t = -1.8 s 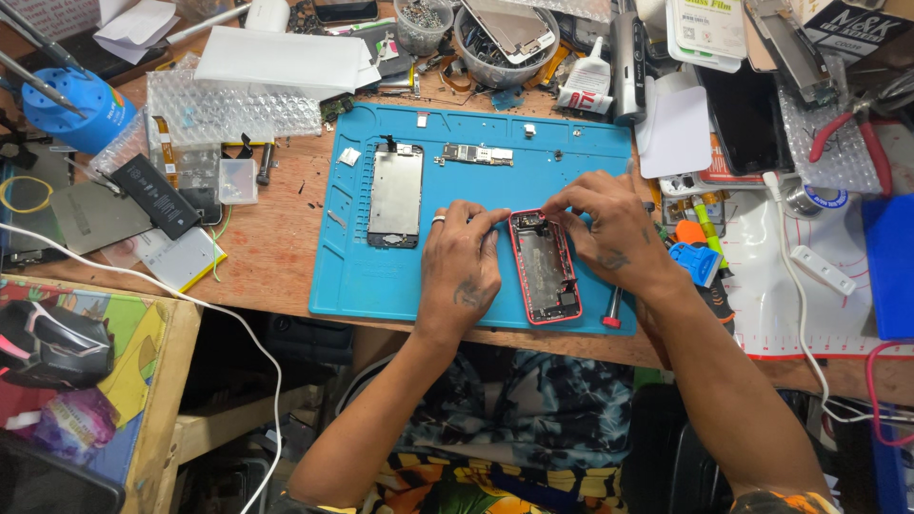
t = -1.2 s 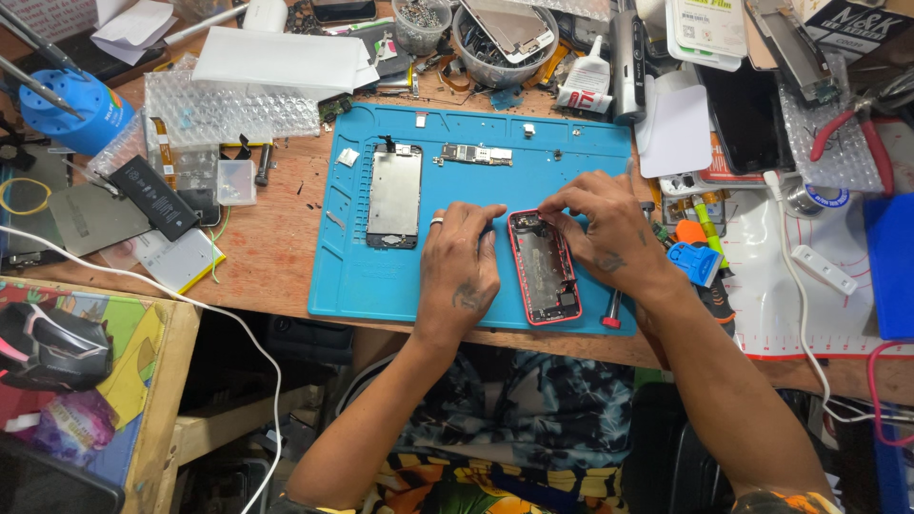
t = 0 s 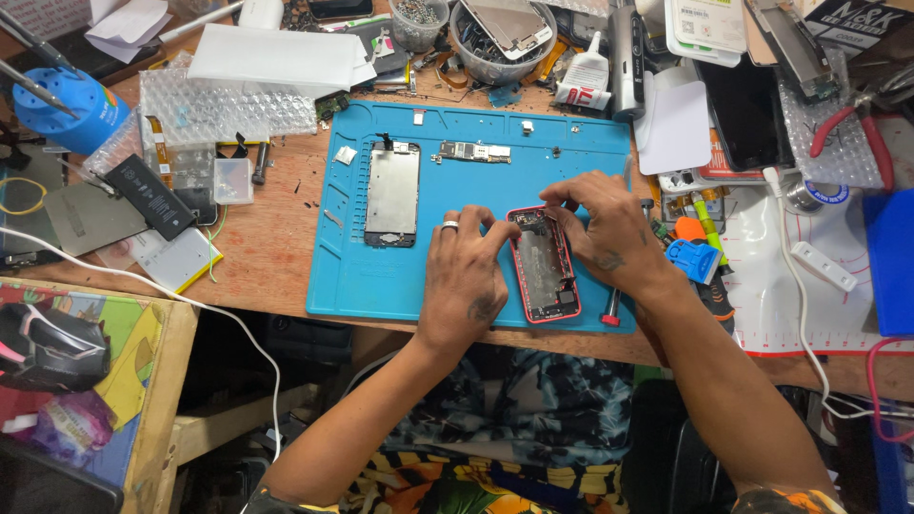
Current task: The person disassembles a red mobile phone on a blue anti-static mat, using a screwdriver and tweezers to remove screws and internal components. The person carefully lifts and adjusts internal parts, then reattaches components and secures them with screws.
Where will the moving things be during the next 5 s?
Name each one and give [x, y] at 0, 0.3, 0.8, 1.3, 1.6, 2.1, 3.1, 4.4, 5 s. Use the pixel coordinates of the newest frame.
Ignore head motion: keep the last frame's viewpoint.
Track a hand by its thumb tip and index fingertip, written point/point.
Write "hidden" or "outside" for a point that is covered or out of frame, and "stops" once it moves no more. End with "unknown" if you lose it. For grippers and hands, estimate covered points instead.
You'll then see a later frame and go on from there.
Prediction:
left hand: [483, 260]/[511, 233] [482, 261]/[510, 233] [484, 261]/[509, 234] [484, 258]/[509, 233] [484, 260]/[510, 235] [485, 258]/[511, 235] [487, 258]/[512, 216] [515, 263]/[534, 218] [522, 264]/[534, 211]
right hand: [550, 212]/[547, 198] [549, 212]/[551, 192] [547, 209]/[550, 188] [545, 235]/[548, 196] [548, 228]/[550, 194] [545, 215]/[548, 192] [549, 206]/[551, 190] stops

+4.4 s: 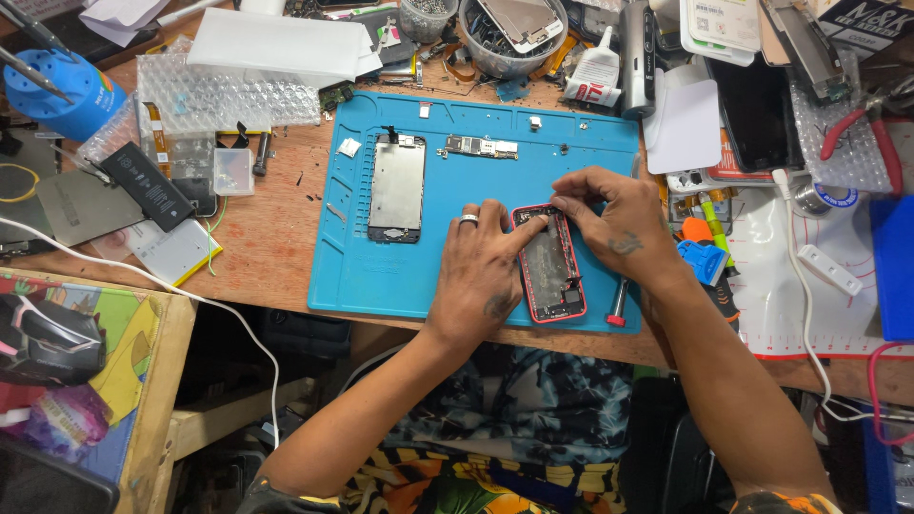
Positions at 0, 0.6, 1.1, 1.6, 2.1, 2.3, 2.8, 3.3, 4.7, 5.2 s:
left hand: [522, 260]/[543, 215] [529, 261]/[543, 208] [518, 254]/[533, 207] [512, 253]/[527, 216] [526, 256]/[536, 219] [530, 258]/[541, 217] [538, 260]/[540, 217] [528, 260]/[540, 205] [528, 264]/[544, 208] [506, 250]/[516, 205]

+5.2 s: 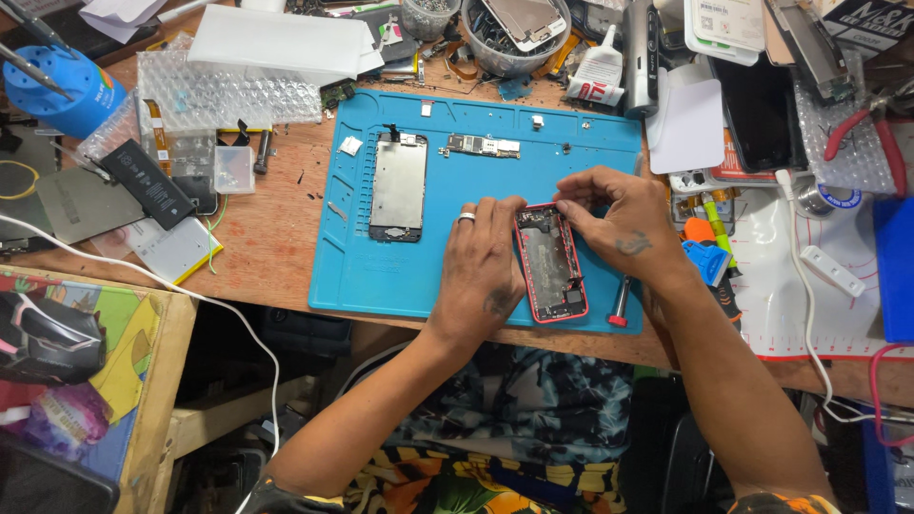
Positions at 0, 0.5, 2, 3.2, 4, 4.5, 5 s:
right hand: [562, 204]/[563, 184] [556, 204]/[561, 187] [559, 202]/[563, 187] [546, 252]/[524, 235] [545, 251]/[523, 234] [540, 248]/[523, 233] [580, 201]/[564, 187]

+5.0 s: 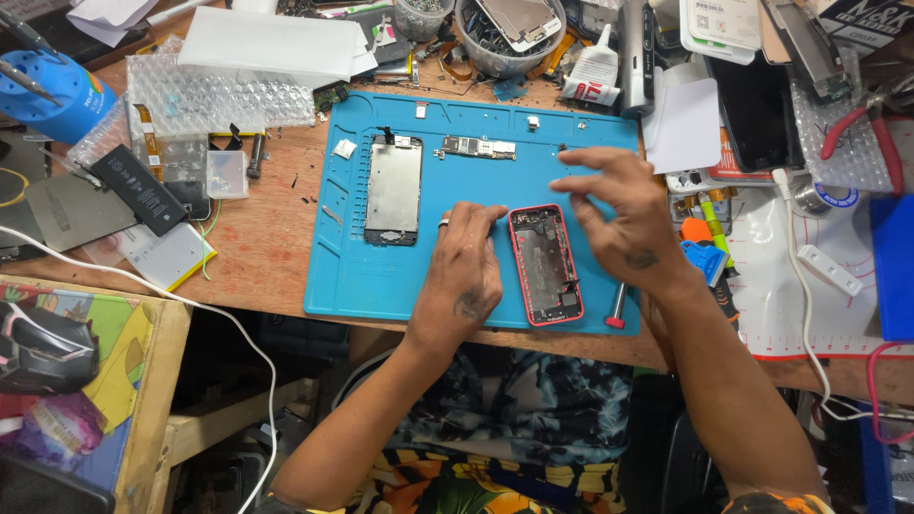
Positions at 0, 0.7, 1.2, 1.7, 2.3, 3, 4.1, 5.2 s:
red phone housing: [546, 266] [546, 266] [546, 266] [546, 269] [543, 267] [542, 269] [531, 275] [530, 277]
silver screwdriver with red cap: [621, 296] [621, 296] [621, 296] [654, 300] [698, 322] [689, 238] [642, 183] [613, 227]
left hand: [486, 246]/[501, 211] [485, 249]/[498, 211] [525, 284]/[521, 265] [561, 338]/[544, 310] [555, 333]/[542, 313] [570, 342]/[525, 296] [523, 330]/[502, 278] [531, 236]/[522, 222]
right hand: [575, 201]/[559, 188] [666, 237]/[672, 207] [600, 319]/[614, 306] [615, 312]/[620, 304] [644, 309]/[657, 285] [651, 247]/[658, 233] [629, 190]/[657, 184] [604, 240]/[643, 232]

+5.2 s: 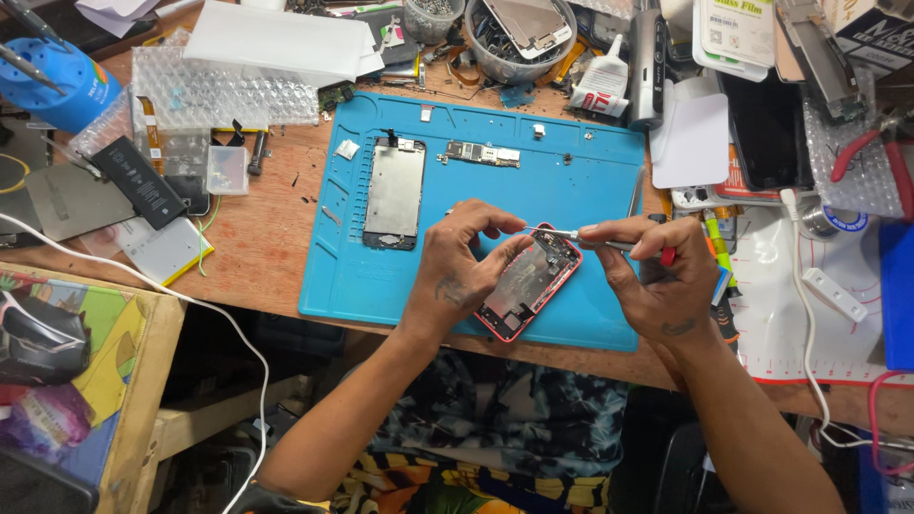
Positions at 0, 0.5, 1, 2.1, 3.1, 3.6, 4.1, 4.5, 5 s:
silver screwdriver with red cap: [603, 240] [602, 241] [602, 236] [597, 234] [615, 228] [619, 254] [582, 274] [573, 273] [569, 273]
left hand: [529, 244]/[521, 229] [524, 242]/[524, 236] [522, 249]/[526, 240] [522, 249]/[520, 244] [529, 345]/[501, 276] [514, 331]/[493, 281] stops
right hand: [602, 250]/[640, 244] [602, 252]/[639, 244] [609, 239]/[637, 219] [595, 238]/[625, 220] [612, 234]/[651, 216] [598, 262]/[648, 248] [561, 279]/[598, 259] [551, 281]/[585, 264] [546, 280]/[579, 264]

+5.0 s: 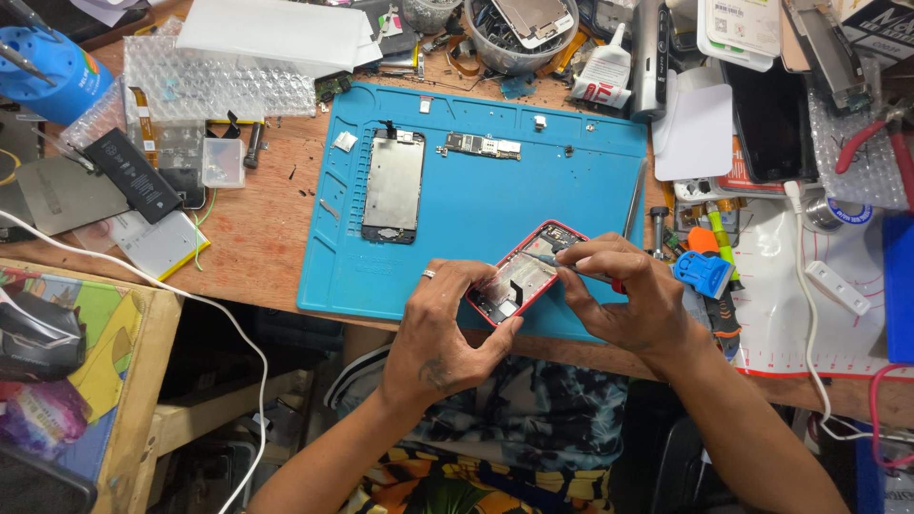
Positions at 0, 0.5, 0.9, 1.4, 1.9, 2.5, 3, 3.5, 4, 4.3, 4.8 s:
silver screwdriver with red cap: [577, 270] [574, 270] [574, 271] [568, 278] [560, 285] [565, 286] [565, 285] [639, 202] [632, 191] [637, 189] [602, 219]
left hand: [514, 324]/[493, 281] [514, 326]/[493, 282] [514, 325]/[493, 282] [514, 325]/[493, 283] [513, 326]/[493, 283] [515, 324]/[495, 286] [515, 325]/[496, 286] [516, 335]/[495, 286] [522, 343]/[501, 288] [503, 281]/[492, 257] [522, 242]/[512, 220]
right hand: [552, 276]/[588, 260] [553, 276]/[588, 260] [553, 276]/[586, 262] [557, 282]/[571, 272] [556, 278]/[557, 271] [553, 277]/[563, 266] [549, 292]/[566, 283] [624, 201]/[668, 199] [617, 185]/[652, 184] [622, 188]/[662, 185] [599, 223]/[643, 211]

